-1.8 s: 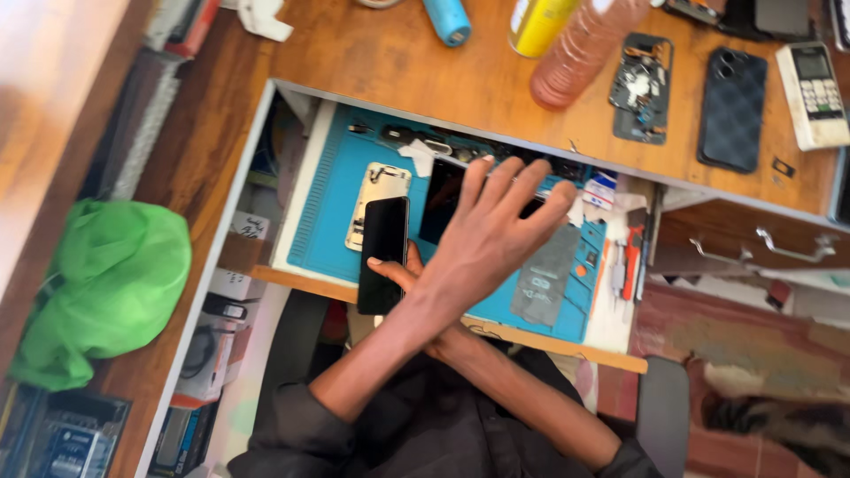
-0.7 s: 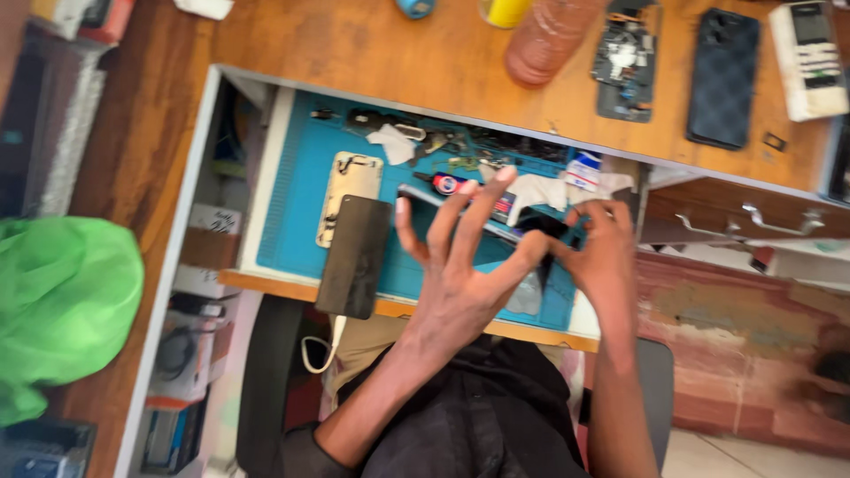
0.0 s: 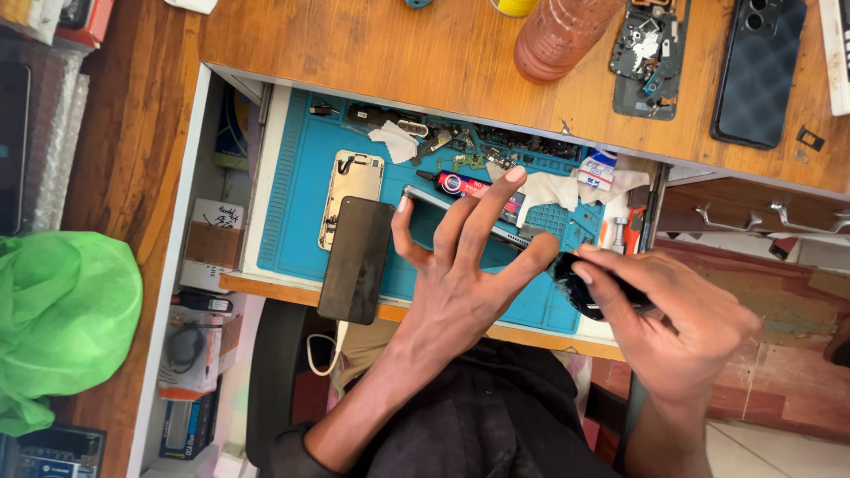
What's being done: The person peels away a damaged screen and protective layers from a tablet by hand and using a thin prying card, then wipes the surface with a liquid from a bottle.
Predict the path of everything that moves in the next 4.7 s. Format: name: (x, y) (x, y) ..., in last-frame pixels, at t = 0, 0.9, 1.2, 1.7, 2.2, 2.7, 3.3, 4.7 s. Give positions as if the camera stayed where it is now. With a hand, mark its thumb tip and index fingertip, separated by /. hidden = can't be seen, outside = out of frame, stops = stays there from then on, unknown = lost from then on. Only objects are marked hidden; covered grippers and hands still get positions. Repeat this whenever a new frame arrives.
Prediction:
black tablet with cracked screen: (471, 226) (471, 234) (476, 236) (467, 245) (467, 252) (463, 255) (475, 249) (465, 353)
black printed prying card: (594, 285) (619, 307) (641, 314) (602, 302) (598, 307) (596, 319) (589, 310) (630, 305)
left hand: (526, 250)/(546, 244) (544, 268)/(539, 251) (551, 276)/(539, 256) (540, 281)/(533, 270) (514, 276)/(532, 278) (521, 296)/(509, 249) (520, 283)/(506, 247) (461, 252)/(499, 256)
right hand: (589, 266)/(605, 248) (549, 302)/(576, 299) (543, 303)/(569, 294) (537, 301)/(560, 291) (543, 298)/(562, 280) (547, 309)/(555, 287) (556, 288)/(564, 273) (549, 248)/(553, 228)

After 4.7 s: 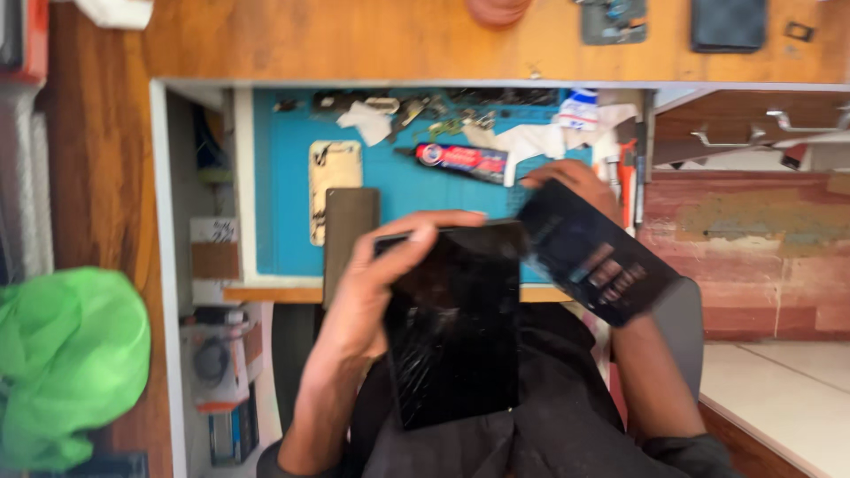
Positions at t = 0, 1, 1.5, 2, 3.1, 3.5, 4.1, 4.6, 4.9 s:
black printed prying card: (595, 252) (562, 283) (564, 191) (597, 285) (595, 286) (594, 287) (588, 291) (578, 290) (581, 285)
left hand: (432, 222)/(477, 220) (429, 221)/(493, 220) (431, 222)/(488, 221) (447, 231)/(487, 228) (442, 241)/(484, 247) (450, 237)/(488, 245) (461, 243)/(483, 243) (448, 241)/(485, 246) (436, 237)/(478, 243)
right hand: (536, 202)/(537, 180) (522, 217)/(511, 209) (501, 235)/(497, 223) (535, 229)/(510, 219) (528, 274)/(492, 242) (537, 252)/(505, 236) (557, 268)/(516, 241) (544, 259)/(517, 234) (548, 234)/(529, 220)

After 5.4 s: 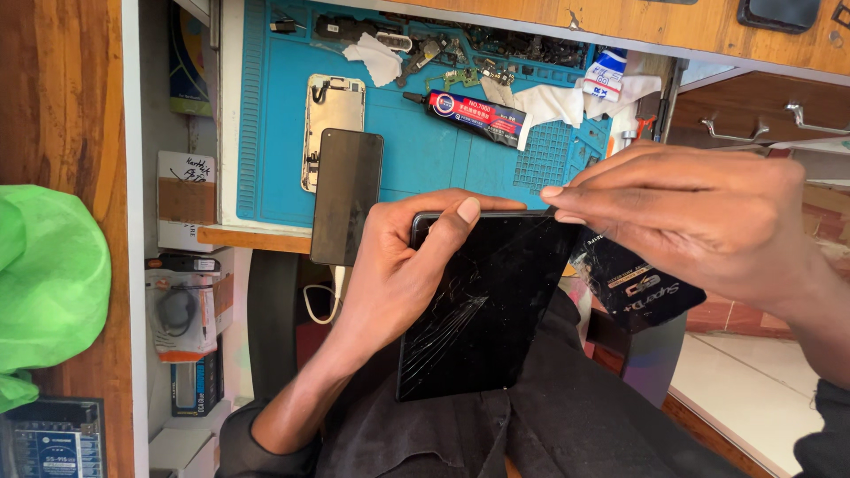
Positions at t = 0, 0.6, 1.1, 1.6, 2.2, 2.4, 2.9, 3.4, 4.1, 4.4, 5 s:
black printed prying card: (635, 275) (624, 261) (640, 287) (641, 288) (632, 280) (639, 279) (618, 233) (610, 205) (618, 239) (620, 237) (604, 191)
small thin metal blade: (551, 211) (545, 222) (555, 220) (568, 217) (549, 202) (560, 214) hidden hidden hidden hidden hidden
left hand: (474, 203)/(512, 212) (487, 215)/(522, 221) (522, 234)/(519, 238) (530, 230)/(532, 216) (506, 227)/(499, 209) (531, 228)/(522, 211) (474, 207)/(492, 195) (435, 191)/(486, 205) (473, 175)/(514, 190) (478, 186)/(511, 199) (496, 186)/(538, 194)
right hand: (578, 225)/(566, 202) (588, 215)/(557, 212) (570, 245)/(538, 188) (618, 244)/(625, 230) (584, 237)/(584, 222) (569, 242)/(578, 218) (741, 68)/(688, 75) (679, 127)/(652, 103) (547, 213)/(546, 191) (539, 219)/(537, 202) (525, 217)/(523, 191)

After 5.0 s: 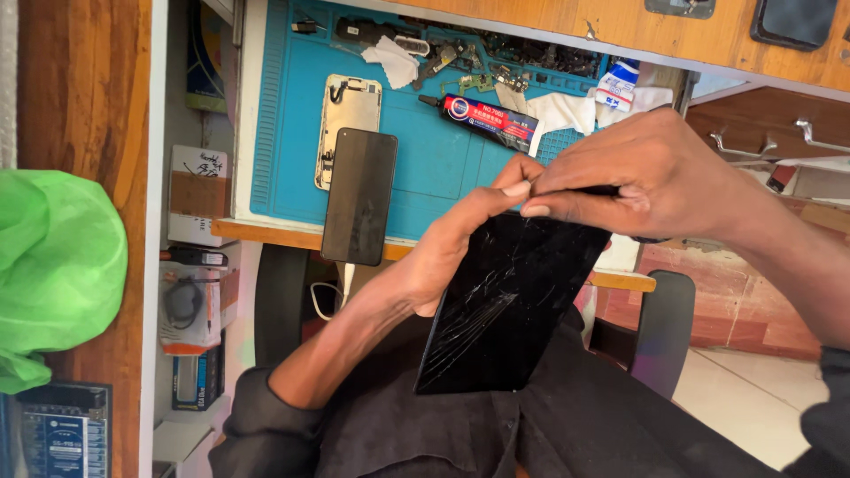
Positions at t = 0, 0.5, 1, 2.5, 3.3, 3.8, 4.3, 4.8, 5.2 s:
black tablet with cracked screen: (505, 303) (510, 295) (505, 297) (492, 288) (489, 285) (481, 279) (475, 281) (479, 277) (473, 271)
black printed prying card: (618, 195) (628, 185) (619, 205) (573, 283) (606, 256) (597, 241) (594, 253) (592, 282) (562, 260)
left hand: (514, 186)/(554, 196) (498, 166)/(556, 181) (521, 188)/(561, 188) (462, 192)/(545, 194) (487, 179)/(536, 196) (497, 199)/(506, 190) (413, 168)/(497, 204) (431, 173)/(512, 199) (415, 164)/(523, 178)
right hand: (540, 218)/(538, 193) (552, 210)/(553, 188) (548, 210)/(551, 196) (578, 225)/(579, 183) (555, 186)/(555, 179) (642, 86)/(635, 119) (587, 231)/(576, 194) (584, 268)/(591, 261) (628, 178)/(627, 170)

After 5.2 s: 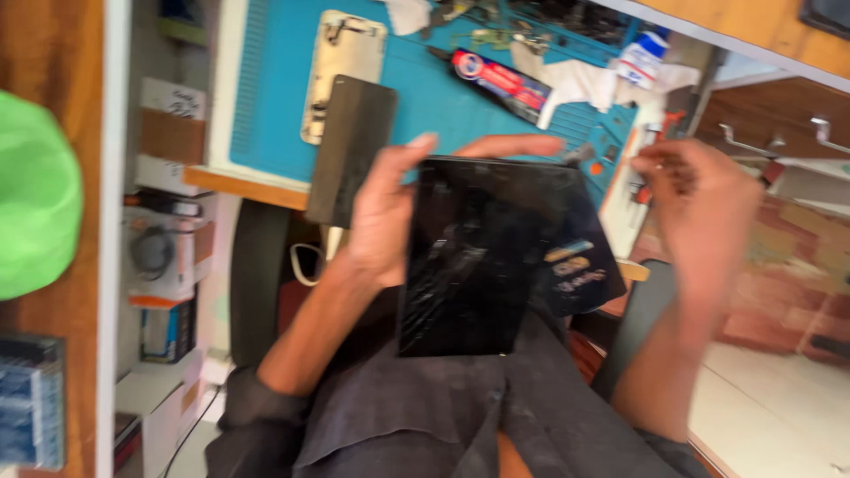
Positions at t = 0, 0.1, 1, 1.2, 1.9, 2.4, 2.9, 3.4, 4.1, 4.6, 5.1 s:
black tablet with cracked screen: (478, 256) (465, 255) (492, 270) (493, 270) (491, 267) (486, 273) (496, 276) (494, 274) (494, 283) (492, 278) (488, 276)
black printed prying card: (580, 252) (574, 245) (592, 288) (592, 286) (591, 290) (561, 315) (589, 296) (582, 299) (575, 306) (575, 296) (575, 287)
small thin metal blade: (579, 154) (579, 154) (539, 181) (532, 177) (524, 173) (516, 182) (545, 197) (537, 192) (527, 193) (522, 191) (518, 188)
left hand: (425, 127)/(544, 155) (400, 125)/(524, 146) (495, 138)/(586, 149) (494, 132)/(581, 147) (496, 126)/(584, 150) (489, 143)/(535, 179) (508, 161)/(585, 185) (504, 163)/(576, 192) (504, 173)/(575, 200) (489, 168)/(556, 180) (493, 161)/(543, 188)
right hand: (645, 167)/(645, 158) (612, 175)/(623, 154) (561, 182)/(572, 166) (541, 175)/(557, 155) (536, 184)/(549, 168) (517, 193)/(514, 185) (567, 210)/(575, 194) (546, 210)/(556, 200) (547, 236)/(526, 203) (535, 217)/(526, 190) (544, 203)/(516, 178)

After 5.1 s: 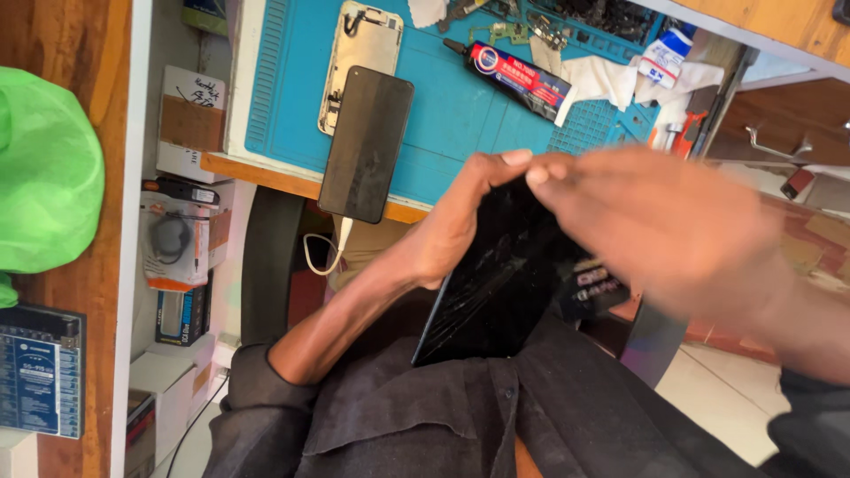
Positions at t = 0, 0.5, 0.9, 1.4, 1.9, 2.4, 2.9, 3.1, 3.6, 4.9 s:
black printed prying card: (592, 283) (593, 271) (598, 273) (579, 290) (577, 285) (588, 278) (597, 276) (600, 279) (607, 280) (566, 295)
small thin metal blade: (537, 180) (533, 178) (546, 174) hidden hidden hidden (541, 175) (551, 176) (570, 187) hidden
left hand: (512, 153)/(562, 181) (515, 154)/(552, 186) (500, 148)/(574, 165) (506, 154)/(585, 173) (512, 168)/(587, 183) (519, 167)/(584, 186) (505, 151)/(565, 177) (509, 152)/(576, 185) (507, 155)/(591, 178) (507, 178)/(585, 190)
right hand: (564, 194)/(536, 167) (560, 181)/(549, 160) (567, 186)/(568, 163) (547, 200)/(538, 183) (562, 212)/(548, 190) (566, 209)/(563, 190) (571, 187)/(557, 160) (577, 191)/(561, 154) (585, 204)/(593, 176) (556, 219)/(530, 191)

